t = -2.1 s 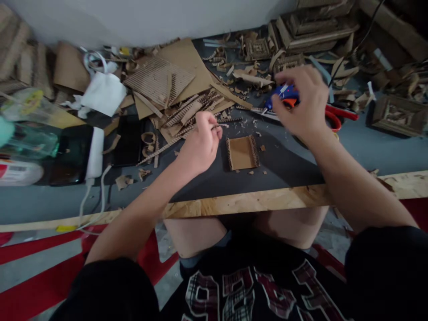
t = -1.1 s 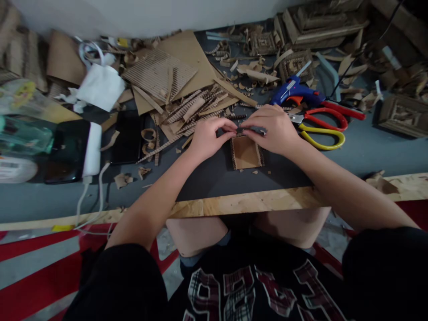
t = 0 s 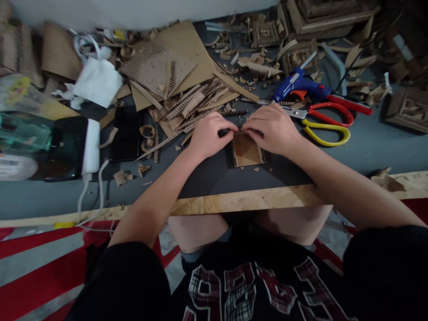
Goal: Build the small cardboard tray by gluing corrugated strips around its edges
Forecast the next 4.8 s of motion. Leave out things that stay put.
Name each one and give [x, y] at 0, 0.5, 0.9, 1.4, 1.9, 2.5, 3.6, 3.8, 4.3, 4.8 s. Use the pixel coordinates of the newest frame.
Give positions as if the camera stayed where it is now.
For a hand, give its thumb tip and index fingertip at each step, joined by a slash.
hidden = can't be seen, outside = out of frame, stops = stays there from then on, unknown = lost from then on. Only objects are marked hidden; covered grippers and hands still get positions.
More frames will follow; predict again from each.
small cardboard tray: [248, 149] [249, 149] [249, 149] [251, 148] [252, 148] [250, 147] [246, 139] [245, 123] [249, 129] [252, 129]
short corrugated cardboard strip: [242, 131] [243, 131] [245, 131] [246, 132] [245, 131] [246, 130] [245, 122] [244, 111] [249, 127] [251, 128]
left hand: [230, 131]/[237, 132] [231, 131]/[239, 133] [232, 131]/[239, 133] [232, 131]/[240, 133] [233, 132]/[238, 134] [234, 131]/[236, 133] [238, 134]/[225, 140] [238, 128]/[231, 110] [245, 141]/[242, 122] [246, 140]/[242, 125]
right hand: [247, 128]/[241, 133] [248, 128]/[241, 133] [253, 124]/[246, 126] [251, 126]/[252, 130] [255, 126]/[253, 130] [254, 126]/[252, 129] [257, 136]/[261, 132] [262, 129]/[259, 116] [259, 130]/[256, 117] [262, 133]/[257, 121]

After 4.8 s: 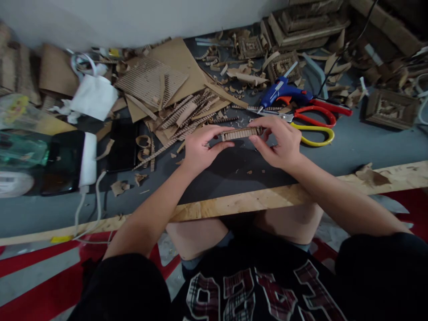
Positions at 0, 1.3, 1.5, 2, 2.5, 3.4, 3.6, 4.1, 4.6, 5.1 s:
small cardboard tray: [241, 135] [247, 147] [251, 147] [253, 147] [252, 148] [246, 144] [246, 144] [248, 139] [243, 142] [240, 135]
short corrugated cardboard strip: [241, 134] [249, 145] [253, 144] [255, 143] [256, 144] [247, 133] [246, 134] [249, 135] [242, 128] [235, 117]
left hand: [237, 145]/[233, 130] [248, 161]/[245, 144] [250, 164]/[246, 148] [251, 165]/[244, 152] [252, 162]/[240, 156] [241, 150]/[227, 151] [241, 151]/[228, 152] [243, 153]/[232, 148] [237, 147]/[225, 148] [229, 131]/[224, 136]
right hand: [251, 137]/[246, 126] [245, 153]/[247, 148] [247, 155]/[248, 150] [252, 154]/[248, 152] [251, 155]/[246, 152] [261, 136]/[258, 134] [263, 134]/[261, 132] [264, 134]/[266, 131] [262, 134]/[264, 116] [253, 127]/[250, 123]

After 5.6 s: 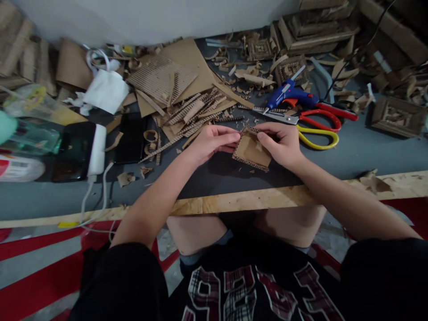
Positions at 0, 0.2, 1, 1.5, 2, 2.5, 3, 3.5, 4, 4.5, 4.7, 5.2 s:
small cardboard tray: [253, 150] [251, 150] [254, 151] [255, 151] [252, 155] [253, 153] [253, 154] [251, 156] stops
short corrugated cardboard strip: [239, 144] [237, 144] [240, 144] [240, 146] [238, 150] [238, 147] [238, 148] [237, 151] [236, 152] stops
left hand: [244, 136]/[242, 137] [245, 143]/[241, 139] [244, 149]/[240, 152] [244, 155]/[239, 156] [227, 122]/[225, 126] [242, 153]/[236, 152] [244, 152]/[237, 151] [249, 142]/[243, 144] [241, 145]/[238, 146] [233, 135]/[239, 137] [238, 138]/[239, 137] [241, 142]/[236, 143]
right hand: [257, 135]/[250, 132] [255, 135]/[249, 135] [258, 135]/[251, 135] [258, 137]/[250, 136] [256, 139]/[249, 138] [255, 138]/[249, 137] [255, 139]/[248, 138] [254, 142]/[245, 140] [253, 142]/[244, 141] [255, 143]/[246, 141] stops

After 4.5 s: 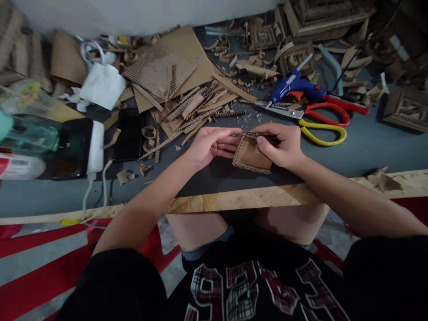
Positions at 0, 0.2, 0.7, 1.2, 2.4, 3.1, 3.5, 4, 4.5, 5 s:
left hand: [235, 132]/[241, 134] [239, 135]/[241, 133] [243, 138]/[238, 139] [243, 143]/[240, 143] unknown

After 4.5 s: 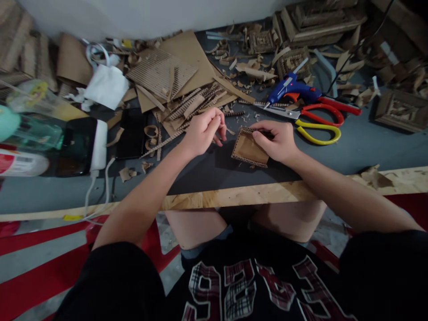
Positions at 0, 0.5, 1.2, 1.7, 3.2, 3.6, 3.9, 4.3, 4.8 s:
left hand: [226, 113]/[225, 125] [228, 119]/[230, 122] [229, 121]/[226, 123] [223, 119]/[226, 123] [226, 122]/[225, 123] [216, 112]/[213, 126] [218, 112]/[213, 128] [231, 118]/[225, 124] [230, 122]/[226, 124]

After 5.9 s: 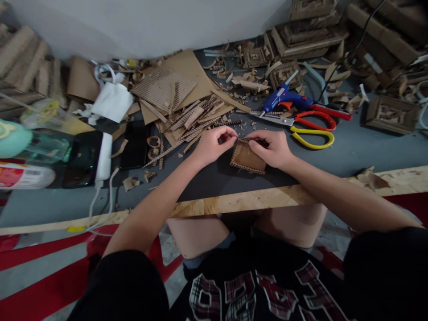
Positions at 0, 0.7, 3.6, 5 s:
small cardboard tray: [249, 157] [244, 154] [263, 154] [246, 163]
short corrugated cardboard strip: [234, 152] [231, 148] [251, 151] [234, 164]
left hand: [234, 139]/[236, 141] [227, 133]/[227, 137] [147, 125]/[133, 108] [177, 142]/[181, 126]
right hand: [250, 143]/[243, 142] [249, 141]/[243, 139] [328, 97]/[325, 102] [256, 175]/[247, 132]

